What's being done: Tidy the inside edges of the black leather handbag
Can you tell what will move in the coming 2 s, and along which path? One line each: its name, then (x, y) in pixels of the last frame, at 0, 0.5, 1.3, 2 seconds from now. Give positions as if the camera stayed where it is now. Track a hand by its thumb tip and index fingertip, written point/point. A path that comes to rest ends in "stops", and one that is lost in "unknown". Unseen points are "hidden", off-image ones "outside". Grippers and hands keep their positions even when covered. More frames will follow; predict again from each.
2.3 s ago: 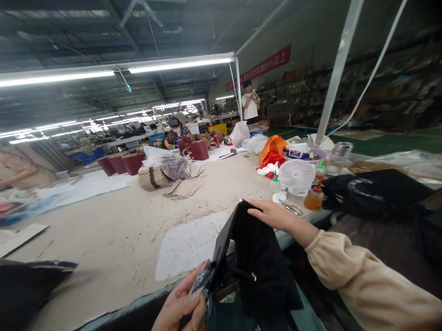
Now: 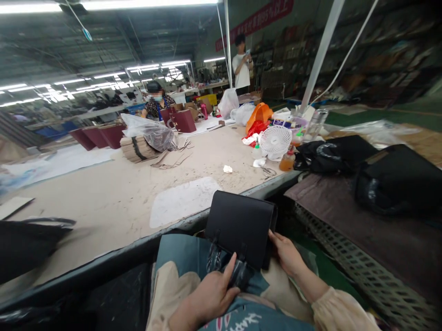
black leather handbag: (240, 228) (245, 228) (266, 225) (273, 231)
left hand: (235, 291)/(234, 254) (243, 294)/(244, 260) (252, 283)/(259, 260) (256, 281)/(271, 266)
right hand: (267, 230)/(258, 234) (281, 215)/(287, 199) (293, 249)/(307, 233) (300, 222)/(299, 204)

